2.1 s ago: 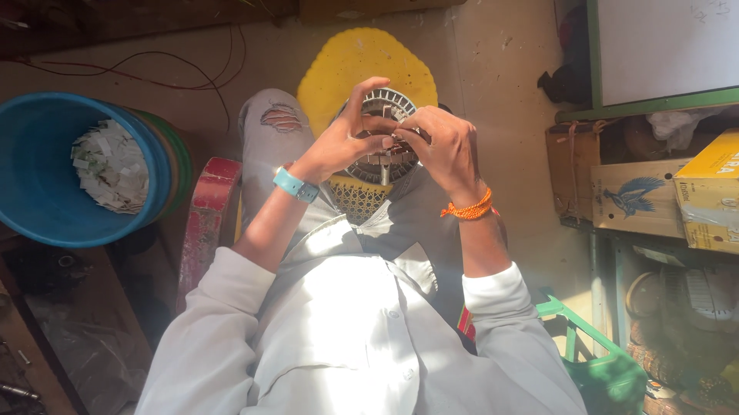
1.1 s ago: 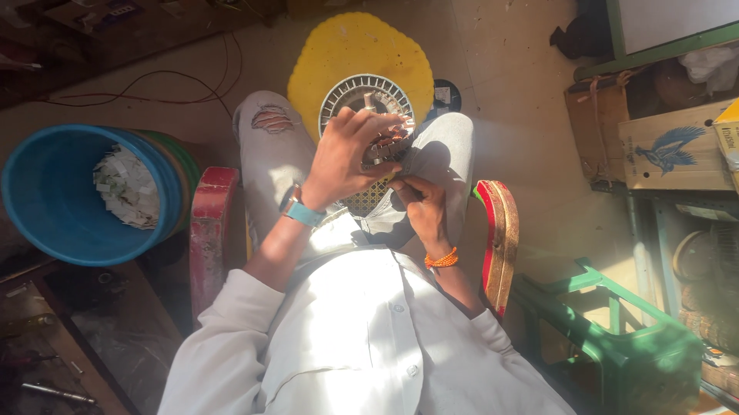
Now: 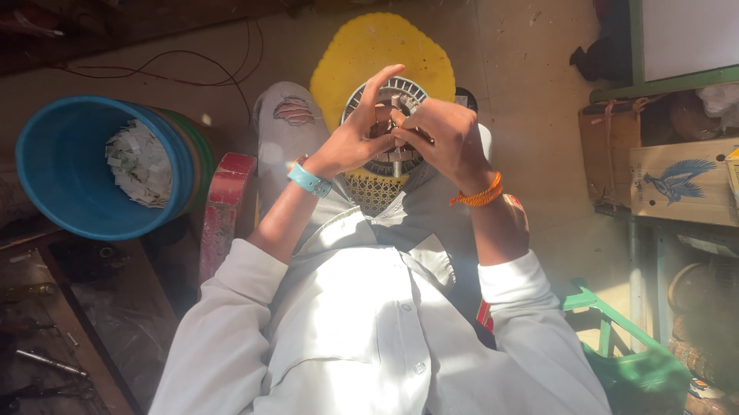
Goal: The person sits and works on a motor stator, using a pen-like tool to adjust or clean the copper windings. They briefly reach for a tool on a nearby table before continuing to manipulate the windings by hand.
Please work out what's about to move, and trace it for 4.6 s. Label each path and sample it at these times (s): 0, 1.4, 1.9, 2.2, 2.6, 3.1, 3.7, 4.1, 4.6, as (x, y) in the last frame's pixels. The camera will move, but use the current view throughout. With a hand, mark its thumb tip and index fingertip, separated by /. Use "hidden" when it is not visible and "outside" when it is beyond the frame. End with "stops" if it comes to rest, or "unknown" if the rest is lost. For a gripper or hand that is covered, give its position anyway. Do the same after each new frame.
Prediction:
thin pen-like winding tool: (415, 133) (427, 125) (421, 140) (416, 185) (414, 186) (450, 152) (420, 126) (414, 186) (455, 174)
left hand: (395, 142)/(393, 68) (410, 166)/(397, 114) (399, 147)/(400, 76) (393, 148)/(422, 87) (395, 157)/(416, 121) (407, 155)/(409, 134) (402, 137)/(395, 84) (396, 148)/(413, 100) (414, 162)/(405, 141)
right hand: (396, 131)/(408, 125) (414, 122)/(417, 116) (404, 139)/(411, 136) (398, 176)/(404, 175) (396, 173)/(399, 175) (432, 144)/(439, 143) (399, 127)/(410, 121) (396, 177)/(400, 175) (436, 166)/(439, 163)

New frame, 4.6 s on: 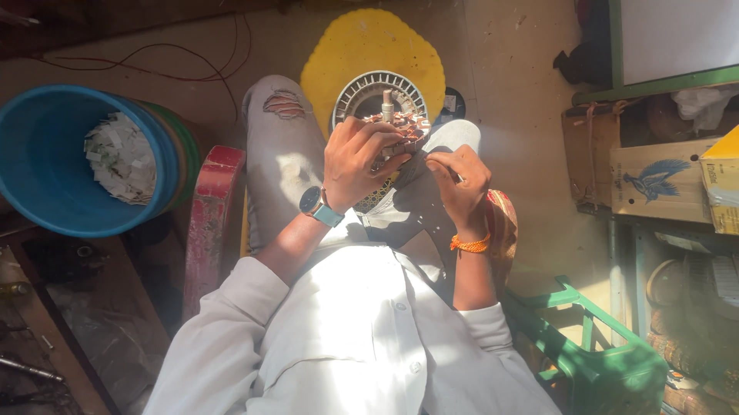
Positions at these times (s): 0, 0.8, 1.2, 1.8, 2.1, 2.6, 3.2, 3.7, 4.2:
thin pen-like winding tool: (447, 169) (441, 143) (413, 111) (431, 164) (407, 189) (456, 164) (416, 114) (410, 173) (412, 189)
left hand: (406, 157)/(398, 135) (403, 154)/(398, 129) (401, 154)/(385, 121) (388, 141)/(401, 82) (389, 141)/(404, 95) (406, 154)/(404, 132) (398, 144)/(372, 90) (384, 146)/(399, 76) (401, 169)/(407, 127)
right hand: (428, 162)/(431, 158) (419, 141)/(424, 133) (388, 119)/(399, 111) (409, 160)/(420, 161) (392, 180)/(387, 175) (442, 156)/(442, 155) (396, 112)/(403, 105) (396, 168)/(399, 162) (402, 179)/(396, 176)

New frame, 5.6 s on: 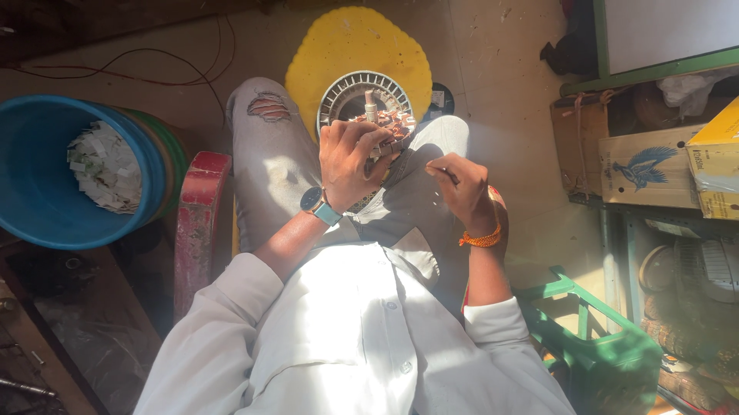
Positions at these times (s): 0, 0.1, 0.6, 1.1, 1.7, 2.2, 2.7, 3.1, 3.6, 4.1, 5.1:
thin pen-like winding tool: (447, 174) (450, 161) (403, 111) (401, 160) (438, 172) (407, 119) (405, 161) (398, 180) (395, 172) (436, 176) (394, 107)
left hand: (393, 153)/(388, 131) (389, 151)/(386, 132) (393, 157)/(374, 111) (377, 142)/(385, 72) (395, 151)/(392, 130) (392, 159)/(381, 117) (374, 147)/(393, 83) (381, 153)/(396, 115) (377, 137)/(382, 132) (388, 155)/(392, 127) (382, 123)/(370, 49)
right hand: (429, 168)/(432, 167) (431, 153)/(437, 153) (390, 110)/(395, 106) (383, 155)/(390, 153) (415, 162)/(422, 159) (392, 118)/(395, 110) (389, 157)/(393, 153) (384, 171)/(386, 166) (382, 160)/(378, 161) (418, 164)/(417, 162) (375, 111)/(379, 110)

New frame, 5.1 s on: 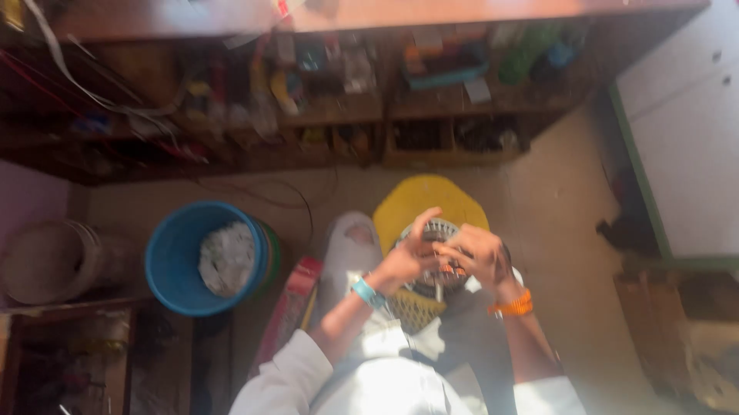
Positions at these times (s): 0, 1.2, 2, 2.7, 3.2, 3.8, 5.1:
thin pen-like winding tool: (457, 250) (488, 309) (461, 253) (456, 307) (492, 312) (461, 263) (484, 305)
left hand: (445, 261)/(443, 206) (440, 285)/(448, 264) (443, 291)/(434, 252) (435, 276)/(453, 231) (453, 287)/(452, 268) stops
right hand: (441, 250)/(445, 250) (473, 296)/(476, 297) (441, 252)/(449, 247) (440, 295)/(445, 297) (468, 298)/(475, 298) (446, 256)/(451, 251) (470, 293)/(475, 291)

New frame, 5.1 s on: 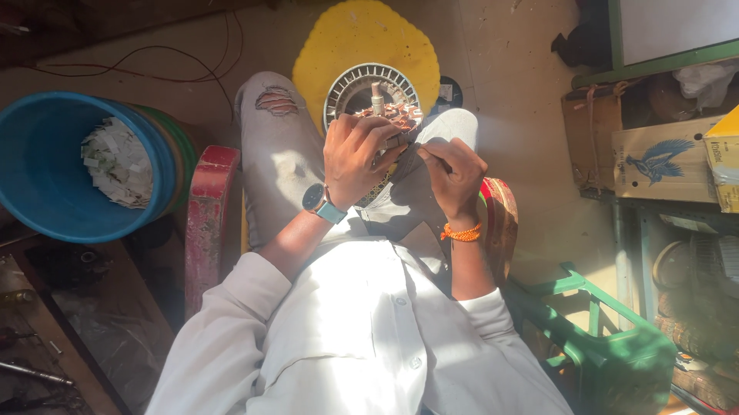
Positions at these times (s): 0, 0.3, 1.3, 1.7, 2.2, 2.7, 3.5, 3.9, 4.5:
thin pen-like winding tool: (438, 159) (430, 135) (402, 173) (429, 168) (433, 129) (402, 116) (420, 165) (430, 132) (402, 112)
left hand: (401, 145)/(395, 127) (402, 145)/(393, 129) (376, 139)/(395, 74) (401, 157)/(399, 111) (395, 142)/(399, 120) (387, 131)/(370, 58) (401, 152)/(402, 96) (395, 143)/(396, 122) (387, 134)/(372, 67)
right hand: (421, 149)/(426, 146) (410, 127)/(414, 122) (385, 165)/(392, 165) (411, 162)/(418, 161) (412, 124)/(416, 118) (383, 114)/(394, 110) (405, 156)/(403, 150) (413, 126)/(418, 123) (382, 113)/(396, 106)

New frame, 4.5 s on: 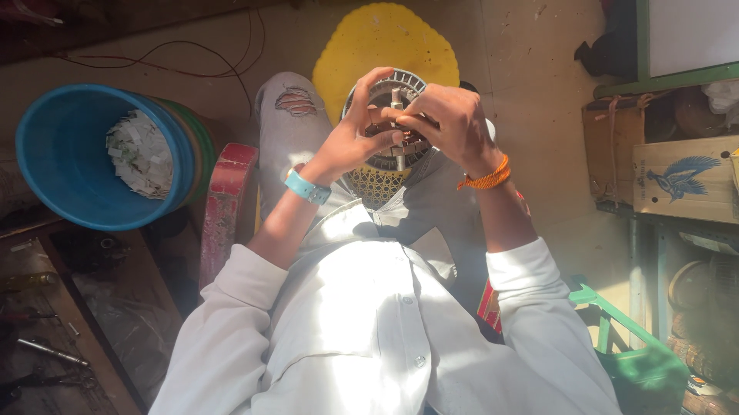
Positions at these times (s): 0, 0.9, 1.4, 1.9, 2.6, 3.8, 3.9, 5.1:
thin pen-like winding tool: (419, 118) (417, 185) (457, 147) (426, 113) (417, 180) (414, 185) (414, 186) (422, 120)
left hand: (403, 139)/(392, 72) (399, 159)/(406, 118) (413, 149)/(411, 130) (401, 129)/(386, 81) (395, 141)/(408, 84) (409, 146)/(413, 127) (413, 160)/(414, 122) (405, 137)/(395, 57)
right hand: (399, 118)/(414, 111) (404, 173)/(401, 170) (440, 136)/(442, 132) (409, 109)/(416, 103) (400, 167)/(405, 170) (396, 174)/(391, 171) (397, 172)/(390, 169) (400, 121)/(414, 115)

